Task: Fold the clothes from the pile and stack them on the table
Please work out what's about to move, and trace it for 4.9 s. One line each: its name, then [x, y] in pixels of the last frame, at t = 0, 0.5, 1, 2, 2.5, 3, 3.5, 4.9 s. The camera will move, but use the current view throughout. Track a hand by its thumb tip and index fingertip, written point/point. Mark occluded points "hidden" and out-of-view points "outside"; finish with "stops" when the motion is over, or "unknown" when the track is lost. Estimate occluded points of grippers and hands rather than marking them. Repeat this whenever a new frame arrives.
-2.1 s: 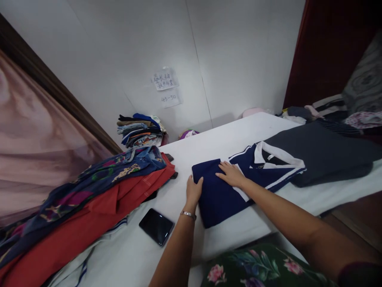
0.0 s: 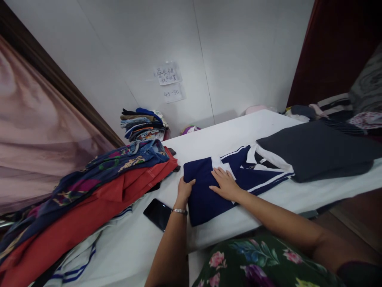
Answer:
navy shirt with white collar and trim: [234, 180] [234, 179] [235, 178] [233, 181] [234, 180] [234, 177] [244, 173] [244, 174]
left hand: [195, 180]/[191, 175] [195, 173]/[190, 170] [195, 159]/[202, 162] [190, 179]/[188, 178] [191, 182]/[187, 180] [188, 178]/[192, 178] [224, 176]/[217, 165] [240, 179]/[232, 169]
right hand: [210, 187]/[211, 172] [209, 185]/[211, 171] [219, 172]/[216, 162] [223, 169]/[227, 160] [219, 169]/[224, 161] [228, 165]/[231, 149] [259, 155]/[259, 142] [241, 162]/[242, 154]

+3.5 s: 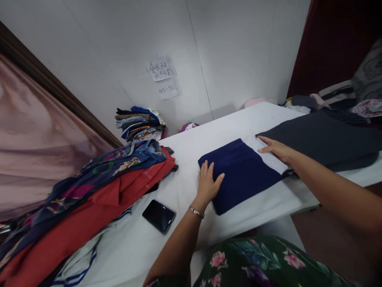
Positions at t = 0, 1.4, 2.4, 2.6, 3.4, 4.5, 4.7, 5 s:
navy shirt with white collar and trim: [242, 171] [243, 171] [238, 174] [239, 174] [242, 171] [221, 179] [221, 179] [223, 177]
left hand: [222, 174]/[215, 163] [239, 177]/[230, 166] [218, 161]/[212, 156] [218, 161]/[212, 155] [217, 182]/[205, 174] [194, 183]/[190, 178] [195, 184]/[190, 178] [195, 180]/[187, 171]
right hand: [258, 151]/[257, 137] [239, 158]/[241, 150] [253, 154]/[253, 146] [257, 156]/[256, 149] [279, 166]/[276, 158] [236, 161]/[239, 150] [234, 166]/[236, 156] [231, 163]/[235, 153]

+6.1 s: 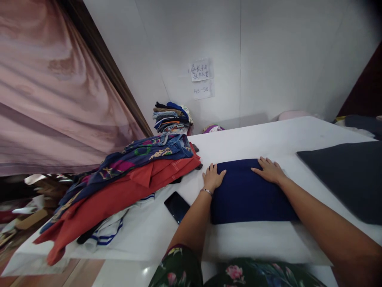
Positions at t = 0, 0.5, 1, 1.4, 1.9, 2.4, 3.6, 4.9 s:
left hand: [225, 170]/[217, 165] [226, 170]/[218, 164] [230, 194]/[222, 181] [237, 223]/[230, 199] [225, 219]/[228, 200] [218, 218]/[229, 200] [214, 166]/[215, 162] [218, 157]/[212, 162]
right hand: [252, 168]/[257, 161] [259, 181]/[262, 170] [261, 184]/[263, 173] [273, 220]/[266, 197] [304, 212]/[285, 194] [310, 212]/[288, 197] [266, 189]/[264, 177] [266, 190]/[264, 178]

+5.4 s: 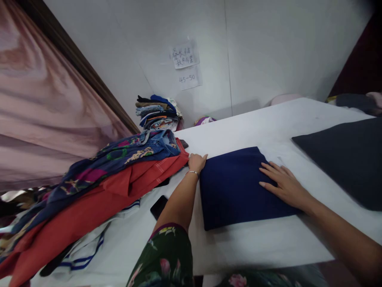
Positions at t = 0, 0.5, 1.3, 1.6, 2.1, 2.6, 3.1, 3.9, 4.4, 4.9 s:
navy shirt with white collar and trim: [242, 187] [244, 187] [241, 188] [241, 188] [243, 186] [243, 187] [244, 188] [245, 184] [247, 167] [248, 186]
left hand: [207, 154]/[201, 160] [217, 150]/[211, 152] [231, 163]/[224, 156] [229, 162]/[223, 155] [205, 174]/[206, 167] [198, 201]/[206, 186] [198, 199]/[210, 186] [203, 192]/[207, 178] [190, 150]/[200, 155] unknown
right hand: [261, 183]/[257, 170] [259, 182]/[257, 169] [242, 159]/[245, 151] [241, 159]/[243, 151] [294, 162]/[289, 156] [283, 168]/[283, 165] [296, 180]/[283, 162] [283, 169]/[275, 158] [290, 134]/[281, 142] [278, 164]/[276, 161]

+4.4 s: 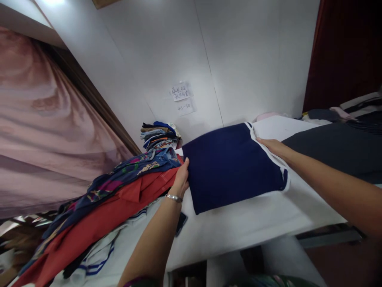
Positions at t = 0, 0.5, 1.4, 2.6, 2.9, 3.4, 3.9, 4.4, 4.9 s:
navy shirt with white collar and trim: [232, 167] [239, 187] [236, 188] [241, 190] [236, 185] stops
right hand: [256, 140]/[254, 147] [257, 164]/[258, 164] [250, 180]/[252, 169] [244, 156]/[245, 155] [263, 164]/[258, 159] [276, 202]/[265, 187] [278, 193]/[266, 190] [274, 198]/[260, 184] [268, 189]/[262, 175]

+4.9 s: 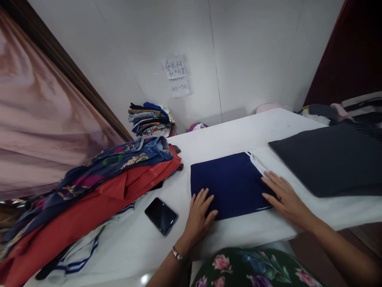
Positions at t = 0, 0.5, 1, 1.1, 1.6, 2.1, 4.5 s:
navy shirt with white collar and trim: [229, 185] [233, 187] [232, 187] [232, 187] [233, 187] [229, 176] [231, 178]
left hand: [214, 210]/[213, 195] [195, 178]/[192, 178] [198, 174]/[202, 177] [199, 175]/[201, 177] [198, 175]/[201, 177] [196, 168]/[196, 165] [201, 168]/[201, 169]
right hand: [265, 194]/[260, 178] [261, 164]/[261, 165] [253, 166]/[254, 170] [252, 167]/[256, 168] [252, 166]/[253, 166] [256, 157]/[248, 149] [259, 165]/[265, 158]

